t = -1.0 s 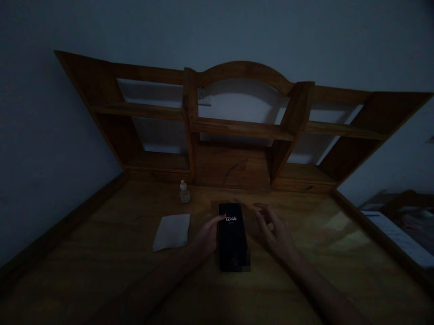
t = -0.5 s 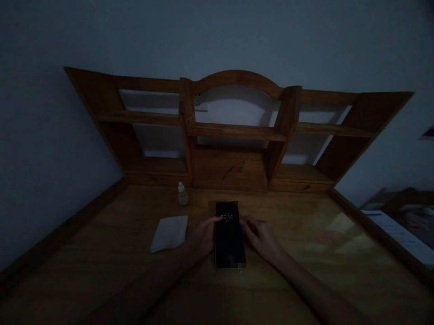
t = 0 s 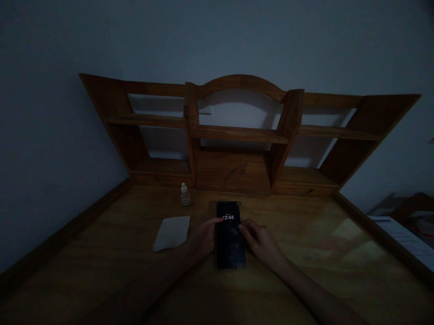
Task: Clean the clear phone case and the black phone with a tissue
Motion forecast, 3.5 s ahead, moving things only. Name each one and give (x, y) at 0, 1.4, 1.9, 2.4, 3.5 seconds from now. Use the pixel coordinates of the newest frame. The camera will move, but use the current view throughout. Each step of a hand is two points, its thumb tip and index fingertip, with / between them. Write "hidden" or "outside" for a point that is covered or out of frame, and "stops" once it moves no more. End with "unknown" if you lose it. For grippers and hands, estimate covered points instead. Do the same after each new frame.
right hand: (241, 226)/(238, 231) (234, 249)/(230, 225) (234, 260)/(229, 223) (236, 248)/(230, 225) (233, 250)/(227, 226)

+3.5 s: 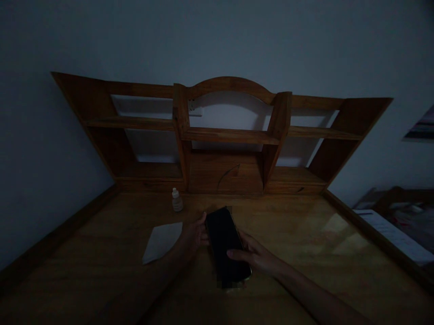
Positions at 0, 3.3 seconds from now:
left hand: (208, 211)/(217, 221) (168, 161)/(175, 150)

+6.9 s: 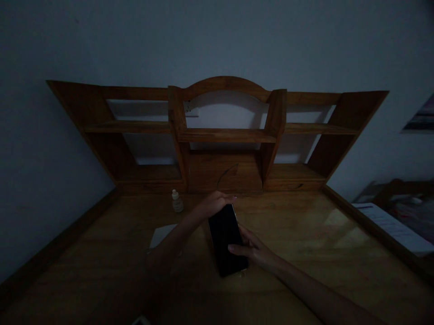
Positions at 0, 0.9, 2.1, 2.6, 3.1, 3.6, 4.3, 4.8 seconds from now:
black phone: (227, 239) (231, 230) (231, 232) (231, 232) (231, 232) (235, 226) (237, 223) (236, 223)
clear phone case: (227, 239) (231, 230) (231, 232) (231, 232) (231, 232) (234, 226) (235, 223) (235, 223)
left hand: (238, 199)/(228, 209) (231, 194)/(226, 206) (225, 196)/(222, 206) (226, 197)/(222, 207) (226, 197)/(221, 206) (228, 189)/(231, 201) (231, 189)/(231, 197) (229, 190)/(232, 197)
right hand: (230, 250)/(225, 227) (234, 242)/(229, 217) (234, 247)/(229, 234) (235, 247)/(229, 231) (235, 248)/(229, 230) (236, 239)/(229, 225) (238, 235)/(231, 220) (237, 235)/(231, 221)

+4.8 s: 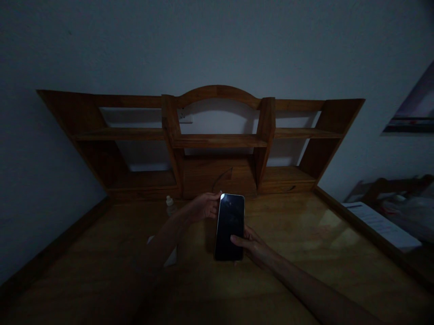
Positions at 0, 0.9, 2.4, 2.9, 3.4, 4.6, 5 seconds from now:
black phone: (231, 227) (230, 228) (239, 241) (236, 230) (249, 226) (240, 243) (230, 242)
clear phone case: (229, 227) (224, 227) (234, 238) (220, 235) (225, 242) (215, 265) (215, 265)
left hand: (223, 194)/(226, 201) (230, 195)/(229, 205) (239, 215)/(241, 201) (217, 207)/(223, 204) (217, 213)/(219, 208) (215, 223)/(220, 228) (224, 245)/(220, 223)
right hand: (232, 239)/(226, 225) (234, 230)/(246, 200) (240, 225)/(243, 210) (242, 217)/(246, 209) (253, 207)/(248, 208) (238, 231)/(238, 215) (232, 238)/(236, 210)

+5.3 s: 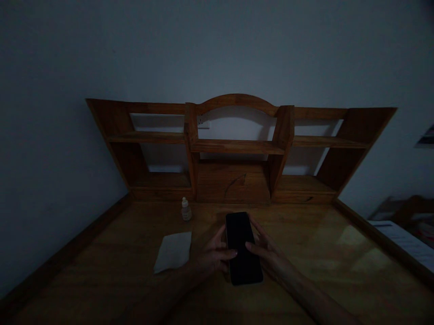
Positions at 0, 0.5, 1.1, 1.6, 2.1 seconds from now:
black phone: (243, 247) (221, 235) (256, 247) (270, 250) (263, 253)
clear phone case: (229, 273) (229, 273) (229, 273) (238, 252) (234, 253)
left hand: (238, 253)/(230, 225) (222, 223)/(220, 221) (232, 237)/(236, 226) (229, 247)/(229, 224) (222, 249)/(227, 225)
right hand: (249, 244)/(248, 216) (253, 236)/(252, 224) (257, 226)/(254, 229) (268, 236)/(265, 238) (264, 240)/(267, 249)

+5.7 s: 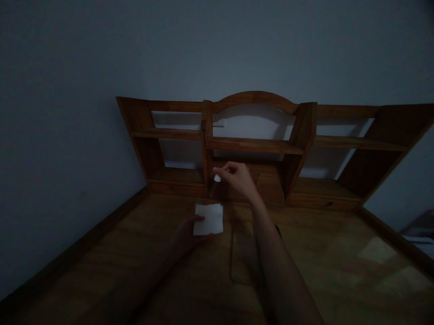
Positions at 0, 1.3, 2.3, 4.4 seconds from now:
white dropper cap: (218, 177) (214, 190) (213, 194) (200, 194)
right hand: (215, 168)/(220, 176) (209, 184)/(216, 189) (206, 189)/(214, 194) (195, 195)/(197, 197)

